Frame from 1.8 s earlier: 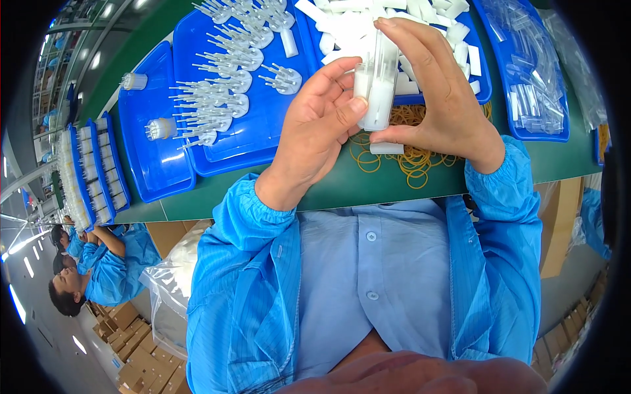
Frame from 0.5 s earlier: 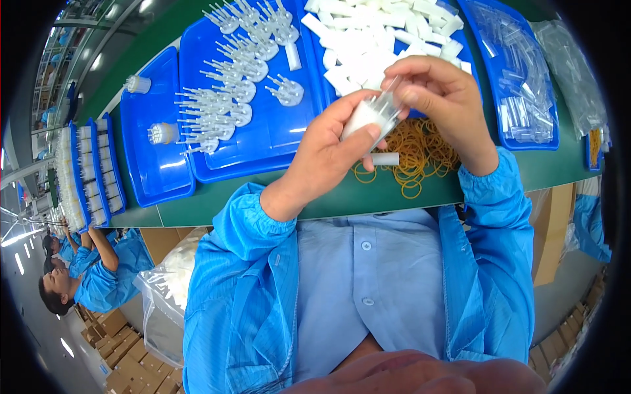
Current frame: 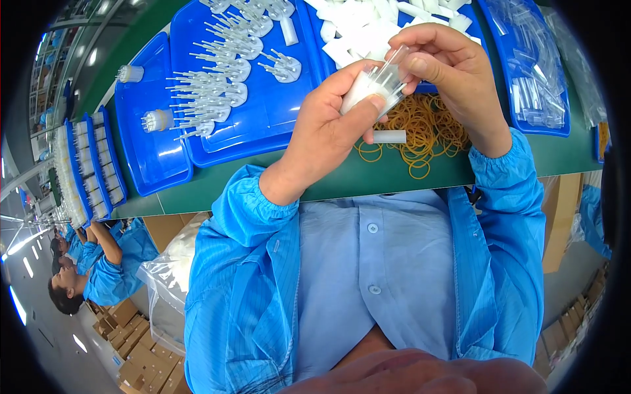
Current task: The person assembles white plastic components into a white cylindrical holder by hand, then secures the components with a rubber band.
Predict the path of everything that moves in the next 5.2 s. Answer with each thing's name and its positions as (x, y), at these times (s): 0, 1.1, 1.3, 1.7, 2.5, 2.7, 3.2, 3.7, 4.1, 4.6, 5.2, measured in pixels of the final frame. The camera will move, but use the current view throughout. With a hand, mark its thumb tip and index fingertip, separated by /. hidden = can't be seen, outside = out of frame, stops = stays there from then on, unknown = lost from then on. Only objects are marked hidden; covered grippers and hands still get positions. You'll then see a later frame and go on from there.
white cylindrical assembly: (372, 94) (371, 89) (373, 91) (376, 91) (376, 88) (379, 88) (375, 83) (350, 75) (372, 87) (331, 79) (298, 68)
left hand: (379, 95)/(384, 66) (353, 76)/(373, 55) (353, 77)/(375, 56) (358, 78)/(375, 57) (358, 74)/(374, 51) (359, 75)/(379, 53) (358, 73)/(377, 50) (363, 83)/(370, 54) (334, 62)/(378, 60) (362, 86)/(352, 64) (339, 71)/(327, 62)
right hand: (408, 60)/(390, 42) (375, 129)/(375, 24) (376, 123)/(372, 26) (379, 119)/(377, 30) (379, 117)/(381, 33) (380, 114)/(379, 38) (383, 122)/(380, 50) (382, 116)/(374, 36) (379, 109)/(374, 43) (384, 113)/(388, 46) (460, 114)/(459, 104)

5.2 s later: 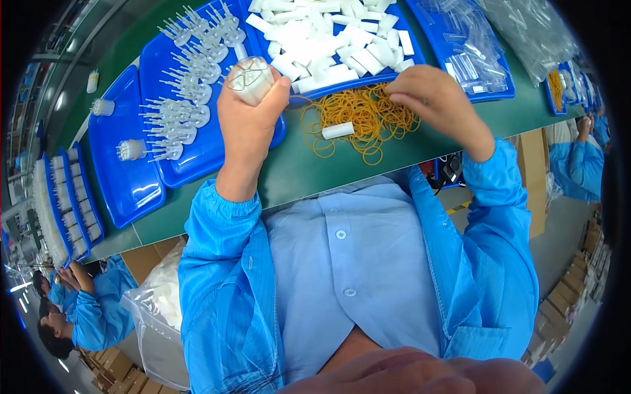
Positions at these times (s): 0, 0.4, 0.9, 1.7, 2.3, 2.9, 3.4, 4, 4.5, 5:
white cylindrical assembly: (250, 82) (289, 91) (304, 94) (263, 79) (305, 79) (328, 85) (183, 82) (123, 95) stops
white cylindrical assembly: (131, 150) (131, 150) (131, 150) (131, 150) (131, 150) (131, 150) (131, 150) (136, 149) (99, 123) (100, 108)
yellow rubber band: (390, 97) (381, 83) (319, 78) (243, 95) (288, 101) (306, 106) hidden hidden hidden hidden
yellow rubber band: hidden hidden hidden (341, 76) (378, 60) (352, 70) (339, 75) stops
left hand: (284, 79)/(274, 74) (317, 99)/(307, 87) (330, 106)/(324, 74) (274, 86)/(286, 67) (318, 94)/(316, 72) (343, 128)/(316, 54) (90, 98)/(74, 100) (141, 140)/(118, 139) (135, 101)/(102, 117) (115, 117)/(99, 122)
right hand: (398, 97)/(396, 90) (388, 80)/(386, 74) (322, 69)/(321, 67) (345, 68)/(337, 80) (343, 113)/outside (350, 84)/(329, 33) (400, 62)/(390, 58) (410, 66)/(402, 65) (424, 74)/(416, 70) (423, 69)/(416, 65)

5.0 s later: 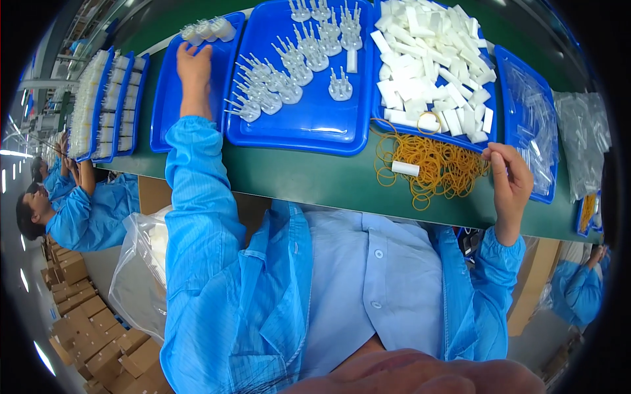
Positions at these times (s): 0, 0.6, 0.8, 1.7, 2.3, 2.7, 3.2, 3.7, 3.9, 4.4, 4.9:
pronged white holder: (340, 88) (340, 88) (353, 87) (399, 92) (403, 85) (400, 84) (403, 85) (411, 97) (408, 94) (411, 97) (412, 102)
handful of white plastic components: hidden hidden hidden hidden (488, 128) (481, 124) (491, 93) (472, 95) (470, 98) (465, 99) (461, 103)
left hand: (207, 47)/(189, 42) (348, 103)/(331, 84) (350, 98)/(340, 79) (393, 106)/(396, 84) (393, 92)/(395, 75) (395, 100)/(391, 72) (395, 103)/(386, 67) (401, 118)/(394, 83) (401, 117)/(391, 81) (405, 121)/(396, 85) (402, 121)/(400, 88)
right hand: (495, 153)/(492, 148) (541, 155)/(543, 150) (525, 144)/(525, 137) (493, 130)/(499, 117) (487, 136)/(494, 123) (485, 130)/(493, 126) (487, 99)/(486, 85) (478, 98)/(484, 78) (477, 101)/(482, 85) (473, 102)/(480, 88) (469, 104)/(473, 89)

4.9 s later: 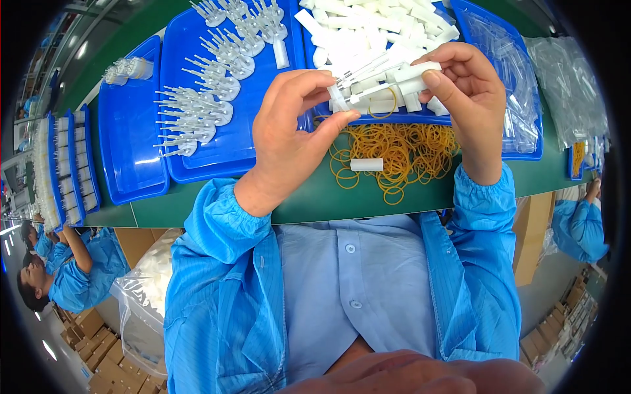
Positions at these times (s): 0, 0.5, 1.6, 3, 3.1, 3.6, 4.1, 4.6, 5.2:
pronged white holder: (350, 92) (353, 89) (354, 89) (356, 90) (357, 90) (358, 92) (344, 99) (348, 92) (341, 100)
handful of white plastic components: (416, 75) (404, 72) (383, 81) (380, 78) (381, 79) (375, 88) (356, 100) (361, 91) (360, 100)
left hand: (346, 113)/(331, 77) (353, 117)/(332, 79) (347, 111)/(328, 73) (346, 114)/(330, 76) (349, 117)/(334, 79) (351, 117)/(338, 80) (342, 116)/(341, 83) (337, 105)/(337, 83) (343, 82)/(338, 45)
right hand: (427, 74)/(429, 53) (417, 71)/(416, 55) (408, 86)/(400, 61) (407, 89)/(403, 73) (408, 85)/(402, 72) (401, 91)/(394, 79) (374, 122)/(370, 83) (397, 114)/(404, 78) (531, 37)/(524, 32)

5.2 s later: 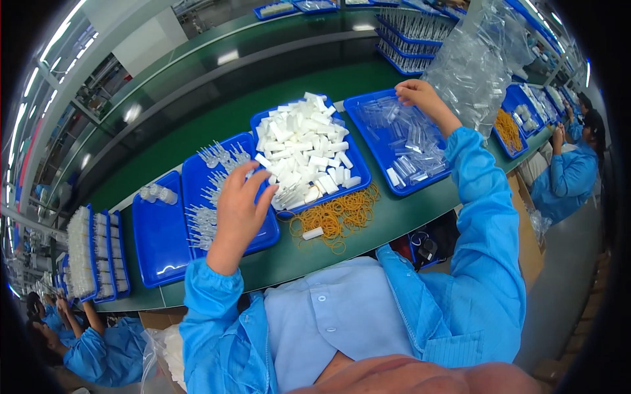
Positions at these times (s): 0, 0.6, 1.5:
stack of blue trays of pronged holders: (411, 41) (400, 42) (383, 51)
left hand: (274, 189)/(266, 174) (281, 82)/(282, 84) (298, 49)/(303, 54)
right hand: (399, 89)/(396, 89) (395, 72)/(397, 74) (395, 81)/(400, 81)

